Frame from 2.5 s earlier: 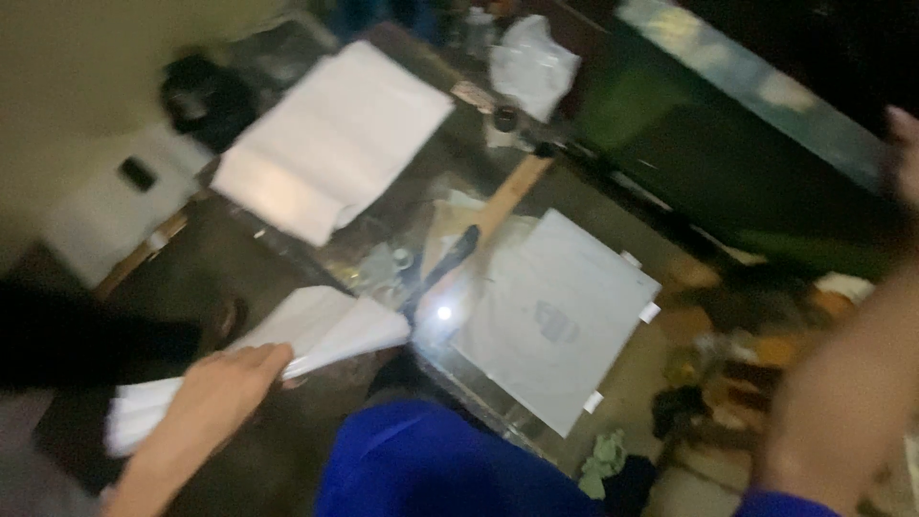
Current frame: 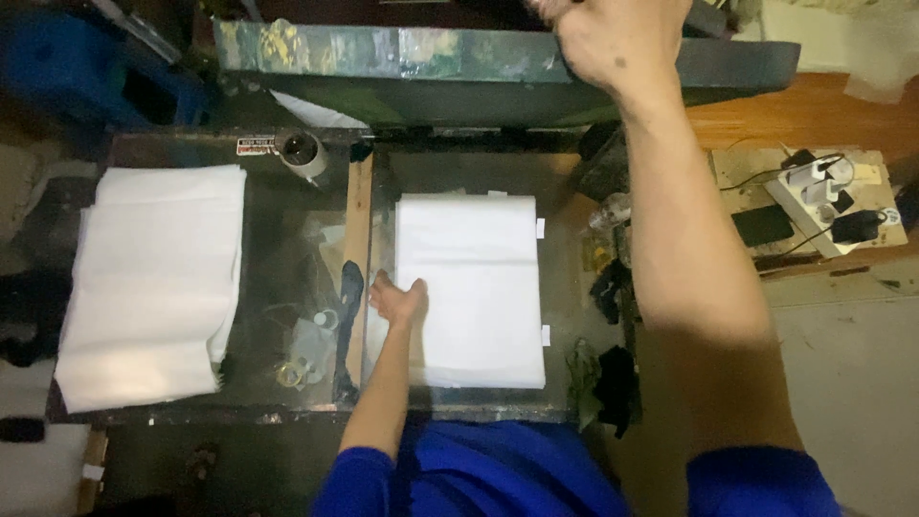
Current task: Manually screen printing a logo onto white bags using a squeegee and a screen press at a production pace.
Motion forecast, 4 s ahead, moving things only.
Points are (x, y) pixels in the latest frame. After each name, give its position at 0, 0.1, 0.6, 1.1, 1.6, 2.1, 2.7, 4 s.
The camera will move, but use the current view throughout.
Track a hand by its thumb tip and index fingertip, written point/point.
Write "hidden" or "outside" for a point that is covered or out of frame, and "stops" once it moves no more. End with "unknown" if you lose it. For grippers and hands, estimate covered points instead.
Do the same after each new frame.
hinged screen printing frame: (503, 79) hidden hidden hidden (470, 79) (481, 183) (469, 265) (471, 243)
black squeegee: (603, 7) hidden hidden hidden outside (537, 118) (490, 250) (473, 294)
left hand: (422, 280)/(380, 272) (425, 271)/(389, 262) (410, 328)/(385, 320) (437, 317)/(422, 295) (502, 287)/(489, 254) (393, 287)/(381, 277) (352, 357)/(369, 372) (359, 357)/(365, 373)

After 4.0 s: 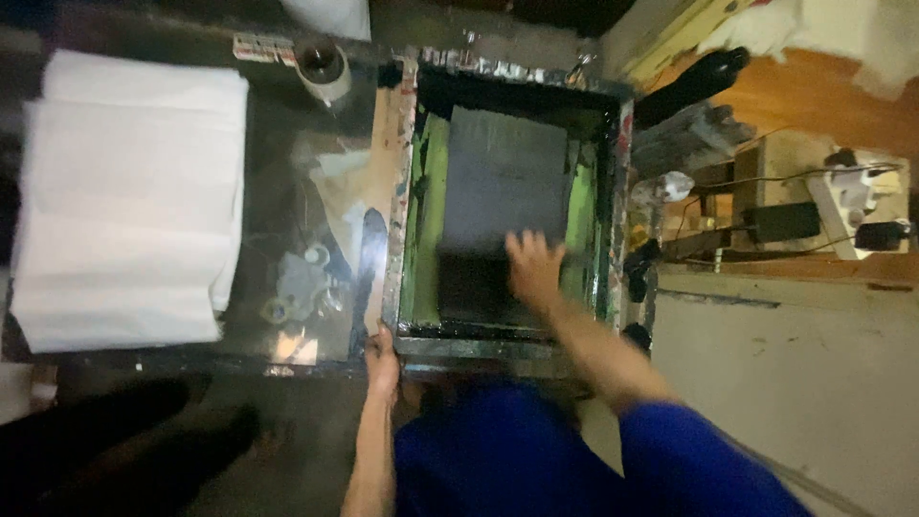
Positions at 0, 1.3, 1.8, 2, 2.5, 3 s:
hinged screen printing frame: (510, 213) (647, 91) (590, 189) (571, 220) (505, 225) (503, 233)
black squeegee: (510, 270) (887, 46) (694, 234) (644, 284) (539, 110) (511, 292)
white bag with logo: hidden (536, 256) (317, 260) (258, 308) stops
left hand: (384, 326)/(383, 337) (454, 305)/(448, 302) (222, 283)/(203, 263) (390, 323)/(363, 301) (423, 355)/(396, 329) (417, 356)/(398, 333)
right hand: (518, 259)/(513, 240) (819, 46)/(886, 21) unknown

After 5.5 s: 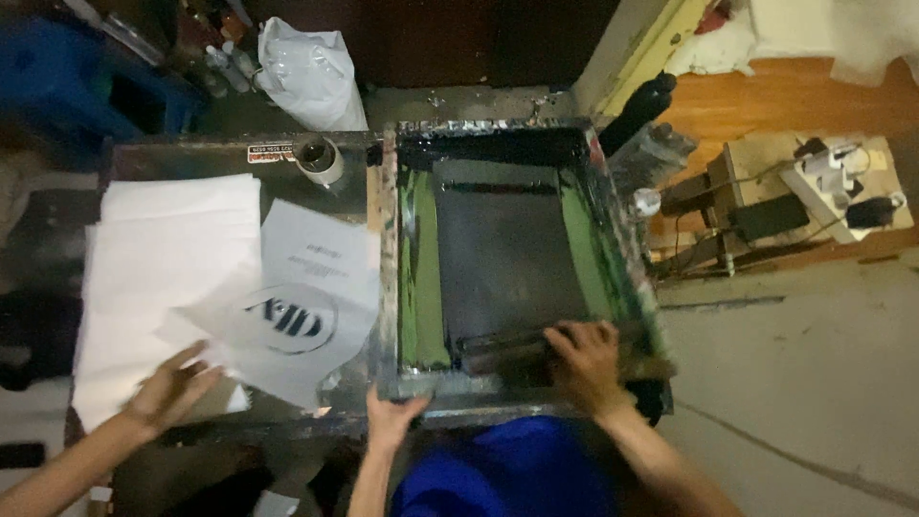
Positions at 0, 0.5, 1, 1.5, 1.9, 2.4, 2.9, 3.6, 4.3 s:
hinged screen printing frame: (510, 266) (500, 270) (496, 259) (491, 263) (492, 265) (499, 197) (540, 107) (514, 189) (496, 262)
black squeegee: (543, 349) (512, 156) (520, 331) (507, 197) (514, 307) (610, 155) (671, 8) (615, 107) (511, 142)
white bag with logo: hidden hidden hidden hidden hidden (493, 308) (493, 282) (273, 308) (273, 308)
left hand: (424, 398)/(385, 374) (428, 401)/(401, 388) (435, 394)/(396, 379) (423, 397)/(397, 376) (422, 396)/(404, 388) (441, 339)/(432, 324) (450, 343)/(440, 346) (216, 370)/(201, 326) (427, 395)/(413, 378)
right hand: (552, 343)/(547, 328) (505, 176)/(505, 145) (518, 355)/(515, 320) (499, 215)/(499, 186) (507, 318)/(503, 289) (617, 185)/(636, 142) (618, 33)/outside (608, 152)/(631, 86) (506, 167)/(506, 141)

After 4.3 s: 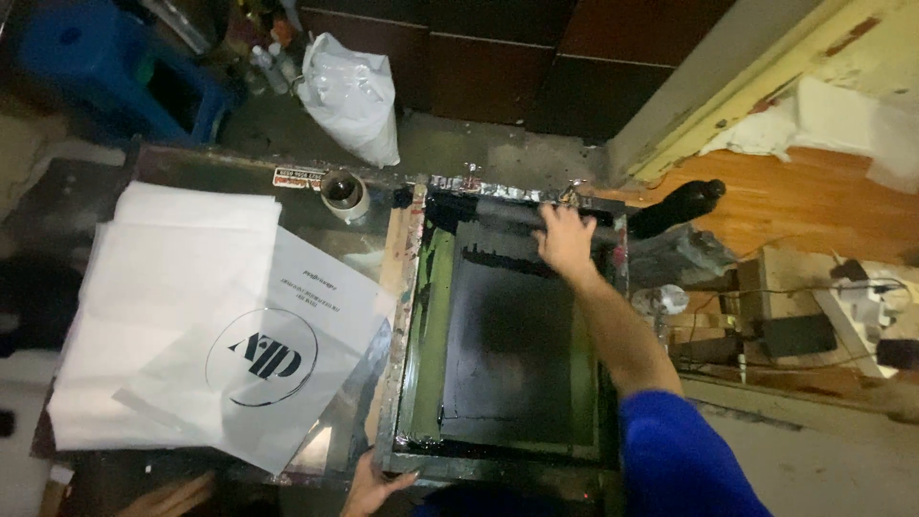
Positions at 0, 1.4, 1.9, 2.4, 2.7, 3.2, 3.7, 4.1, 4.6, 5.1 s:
hinged screen printing frame: (510, 337) (501, 339) (510, 358) (559, 297) (553, 312) (545, 335) (496, 345) (496, 317) (476, 333) (475, 342)
black squeegee: (546, 221) (524, 245) (539, 428) (645, 228) (641, 247) (635, 277) (513, 398) (508, 315) (518, 339) (587, 387)
white bag with logo: hidden hidden hidden (494, 371) (496, 363) (302, 351) (93, 474) hidden hidden hidden
left hand: (416, 474)/(404, 446) (408, 477)/(384, 447) (394, 450)/(381, 424) (440, 425)/(432, 400) (451, 421)/(441, 419) (234, 374)/(227, 349) (409, 477)/(375, 450) (407, 464)/(371, 436) (401, 472)/(368, 437) (400, 420)/(376, 387)
right hand: (537, 246)/(541, 219) (519, 266)/(520, 233) (557, 454)/(561, 420) (653, 273)/(700, 215) unknown

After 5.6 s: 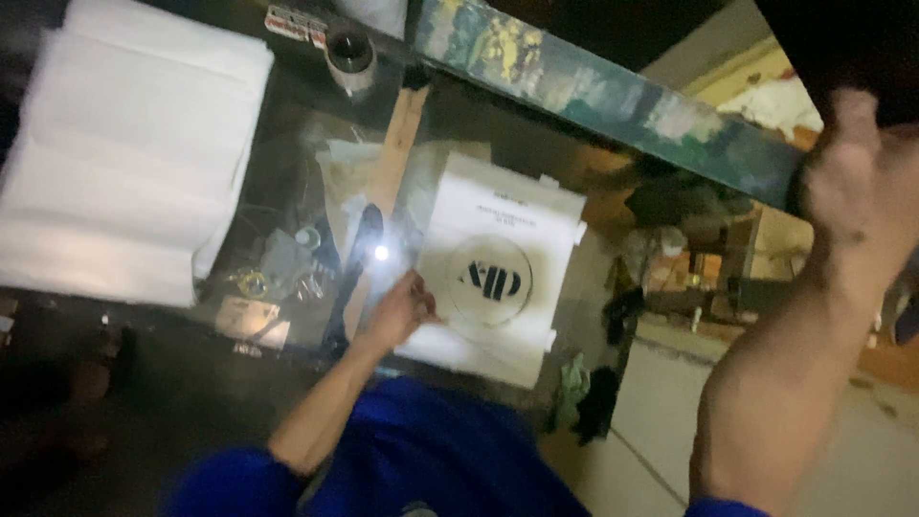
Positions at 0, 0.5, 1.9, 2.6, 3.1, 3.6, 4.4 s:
hinged screen printing frame: (617, 115) (615, 127) (490, 254) (560, 238) (625, 118) (553, 184) (493, 239)
black squeegee: (854, 57) (756, 33) (532, 195) (710, 225) (816, 58) (626, 198) (516, 280)
white bag with logo: (491, 273) (326, 229) (246, 218) (246, 218) (246, 218) (246, 218) hidden
white bag with logo: hidden hidden hidden (488, 295) (454, 281) (232, 254) hidden
left hand: (442, 321)/(432, 313) (210, 241)/(220, 211) (394, 375)/(363, 345) (432, 328)/(429, 303) (352, 298)/(354, 293) (235, 291)/(223, 257) (382, 349)/(360, 334)
right hand: (857, 85)/(842, 152) (781, 137)/(785, 103) (517, 219)/(527, 195) (709, 281)/(754, 208) (808, 72)/outside unknown

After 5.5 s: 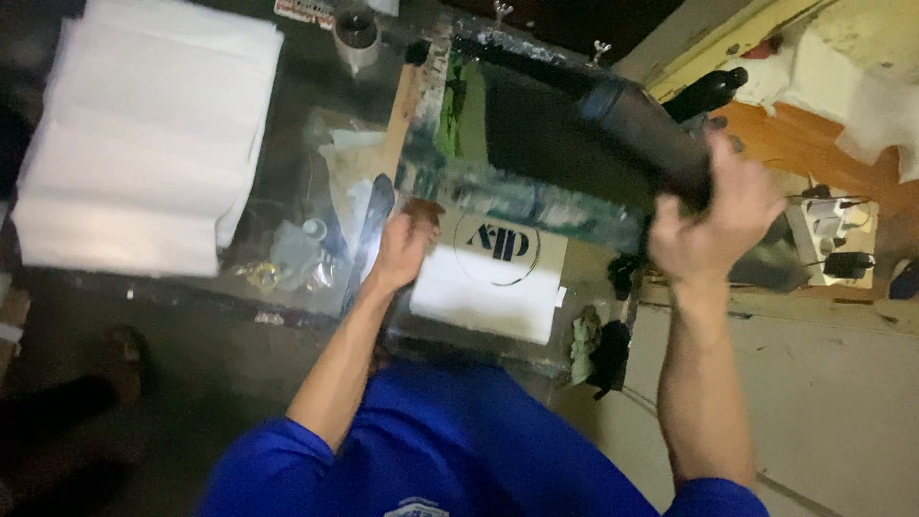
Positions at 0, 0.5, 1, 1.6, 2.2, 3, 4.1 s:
hinged screen printing frame: (553, 151) (614, 29) (543, 132) (500, 196) (497, 195) (549, 136) hidden
black squeegee: (668, 148) outside (601, 167) (509, 273) (548, 108) (659, 140) hidden
white bag with logo: (491, 266) (491, 266) (267, 186) (227, 217) stops
left hand: (429, 236)/(434, 237) (432, 264)/(429, 244) (199, 183)/(198, 167) (401, 315)/(375, 292) (407, 311)/(373, 284) (448, 240)/(433, 210) (162, 189)/(169, 157)
right hand: (667, 198)/(706, 137) outside unknown

